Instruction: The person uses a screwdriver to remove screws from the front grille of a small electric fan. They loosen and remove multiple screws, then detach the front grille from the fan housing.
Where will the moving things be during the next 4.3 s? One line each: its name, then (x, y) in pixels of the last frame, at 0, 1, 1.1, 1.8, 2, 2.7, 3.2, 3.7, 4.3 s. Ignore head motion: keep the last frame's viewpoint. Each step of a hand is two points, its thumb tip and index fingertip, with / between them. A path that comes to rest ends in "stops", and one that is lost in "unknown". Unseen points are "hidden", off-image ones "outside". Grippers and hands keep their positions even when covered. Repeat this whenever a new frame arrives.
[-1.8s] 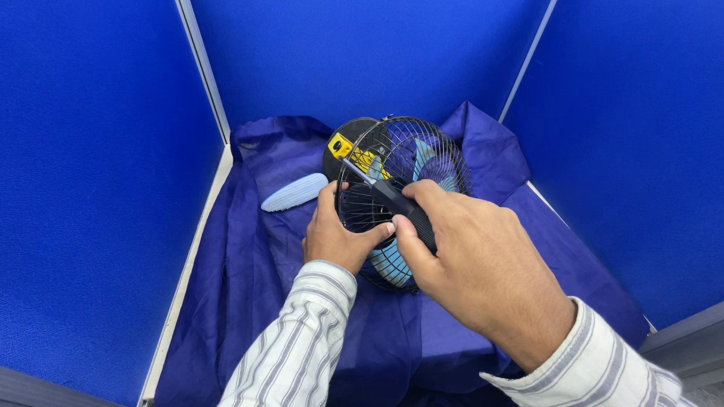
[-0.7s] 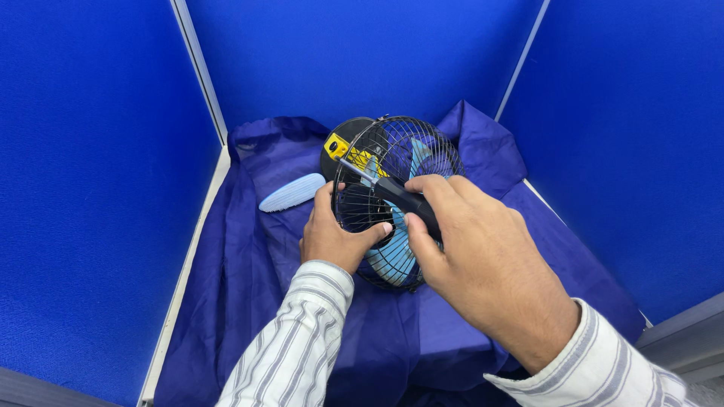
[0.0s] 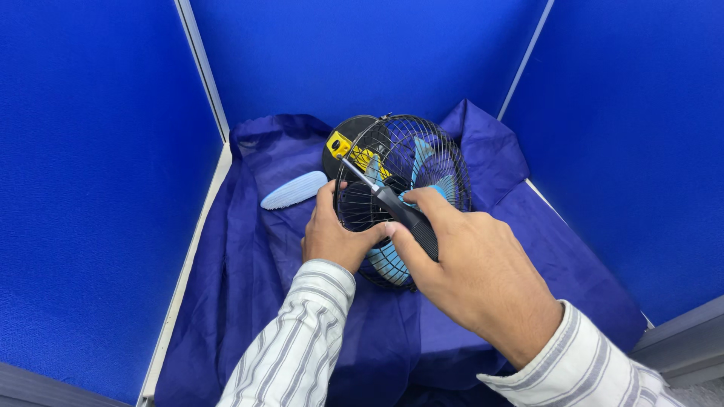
black-handled screwdriver: (390, 200) (400, 185) (403, 189) (387, 195) (389, 195) (388, 195) (392, 189) (389, 193) (399, 192)
right hand: (399, 232)/(409, 205) (433, 219)/(418, 184) (438, 230)/(421, 183) (407, 222)/(411, 202) (406, 222)/(404, 191) (407, 213)/(410, 199) (417, 228)/(408, 178) (410, 215)/(414, 181) (421, 224)/(424, 181)

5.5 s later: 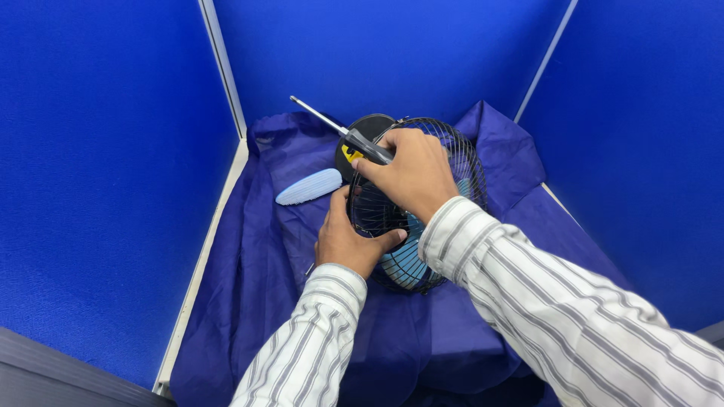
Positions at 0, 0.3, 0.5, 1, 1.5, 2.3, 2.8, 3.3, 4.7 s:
black-handled screwdriver: (355, 139) (343, 143) (341, 143) (334, 151) (336, 149) (462, 172) (475, 201) (411, 165) (552, 261)
small yellow plastic clip: hidden hidden hidden hidden hidden (444, 202) (453, 222) (391, 195) (332, 222)
left hand: (404, 238)/(354, 189) (404, 237)/(356, 188) (406, 236)/(356, 188) (406, 236)/(355, 186) (406, 235)/(357, 188) (399, 235)/(355, 191) (398, 237)/(350, 192) (387, 236)/(342, 194) (326, 213)/(326, 210)
right hand: (358, 163)/(378, 158) (355, 163)/(365, 150) (359, 161)/(367, 148) (360, 172)/(360, 150) (360, 167)/(363, 147) (453, 203)/(460, 204) (462, 225)/(465, 227) (400, 196)/(405, 199) (539, 279)/(549, 286)

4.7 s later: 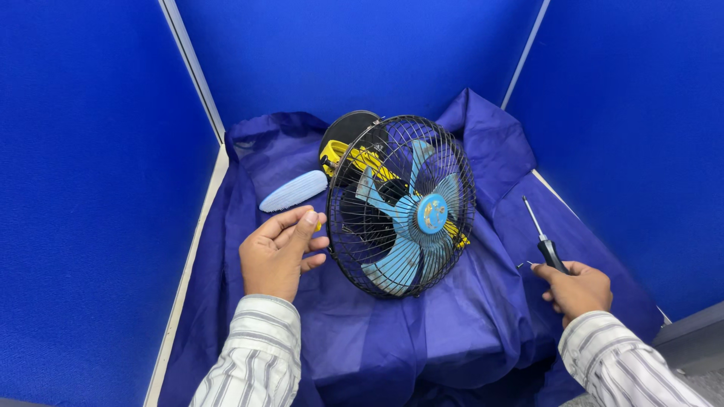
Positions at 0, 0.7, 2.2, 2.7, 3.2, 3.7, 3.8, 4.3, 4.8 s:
black-handled screwdriver: (547, 249) (558, 254) (524, 255) (524, 291) (513, 284) (497, 254) (494, 250) (455, 215) (452, 211)
small fan with blue blades and black grille: (399, 206) (399, 206) (399, 206) (388, 213) (386, 212) (363, 217) (355, 218) (333, 224) (329, 223)
small yellow plastic clip: (318, 225) (318, 215) hidden hidden hidden hidden (288, 265) (288, 265) hidden
left hand: (311, 216)/(312, 212) (310, 206)/(316, 204) (289, 195)/(280, 174) (443, 182)/(436, 127) (426, 179)/(398, 117) (364, 188)/(330, 126) (346, 190)/(312, 127) (303, 197)/(266, 145) (389, 176)/(385, 130)
right hand: (535, 268)/(545, 274) (542, 265)/(550, 278) (522, 267)/(516, 279) (546, 306)/(531, 306) (533, 302)/(516, 299) (501, 273)/(495, 270) (484, 265)/(485, 263) (425, 223)/(424, 219) (419, 215)/(418, 215)

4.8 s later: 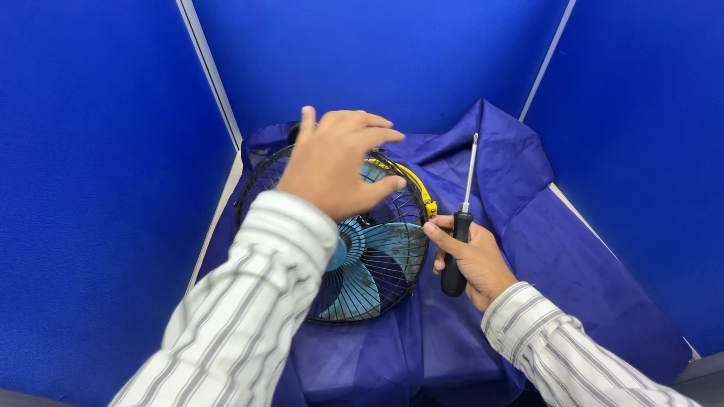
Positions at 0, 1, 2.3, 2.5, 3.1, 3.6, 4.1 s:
black-handled screwdriver: (463, 223) (442, 178) (483, 255) (479, 253) (475, 248) (475, 248) (469, 247)
left hand: (396, 187)/(393, 141) (410, 178)/(409, 170) (410, 169)/(406, 164) stops
right hand: (428, 226)/(429, 226) (411, 189)/(412, 188) (485, 271)/(466, 238) (480, 268)/(461, 237) (480, 261)/(457, 240) (480, 258)/(457, 245) (478, 251)/(460, 266)

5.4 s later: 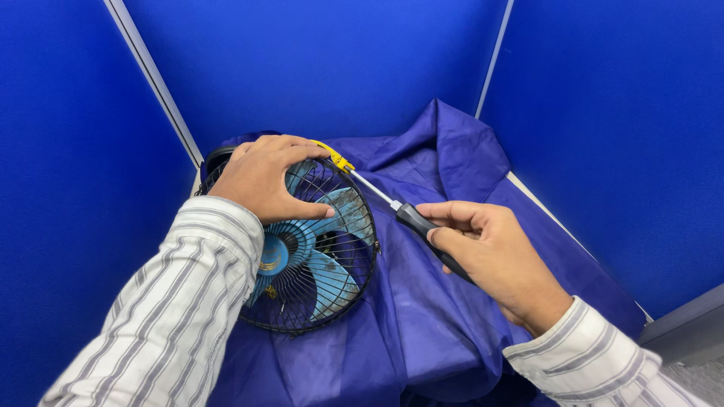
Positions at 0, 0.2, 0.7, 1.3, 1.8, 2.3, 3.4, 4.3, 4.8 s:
black-handled screwdriver: (408, 215) (415, 212) (416, 220) (412, 219) (412, 221) (410, 220) (412, 222) (428, 222) (424, 223)
right hand: (429, 233)/(415, 211) (436, 237)/(429, 209) (443, 237)/(426, 231) (425, 251)/(424, 229) (442, 235)/(425, 252) (423, 251)/(422, 233) (421, 252)/(420, 244) (437, 240)/(431, 254) (435, 238)/(432, 238)

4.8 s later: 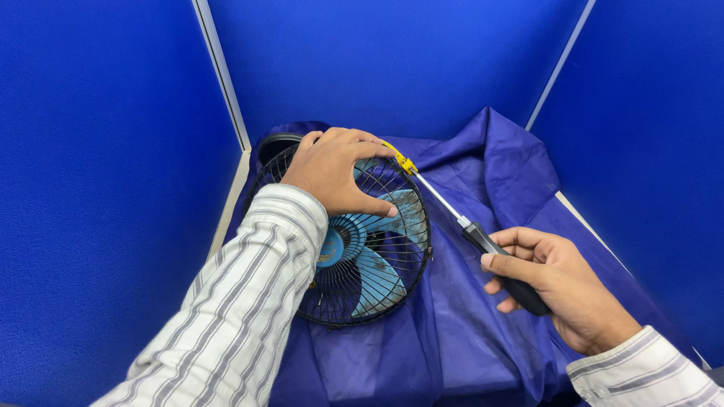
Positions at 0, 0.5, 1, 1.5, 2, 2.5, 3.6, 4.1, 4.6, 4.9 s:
black-handled screwdriver: (474, 234) (473, 234) (474, 234) (472, 233) (471, 237) (453, 197) (428, 158) stops
right hand: (486, 252)/(481, 251) (498, 239)/(476, 261) (475, 253)/(480, 256) (478, 245)/(473, 259) (472, 251)/(475, 260) (442, 209)/(444, 220) (413, 175)/(417, 173) (408, 169)/(414, 176) stops

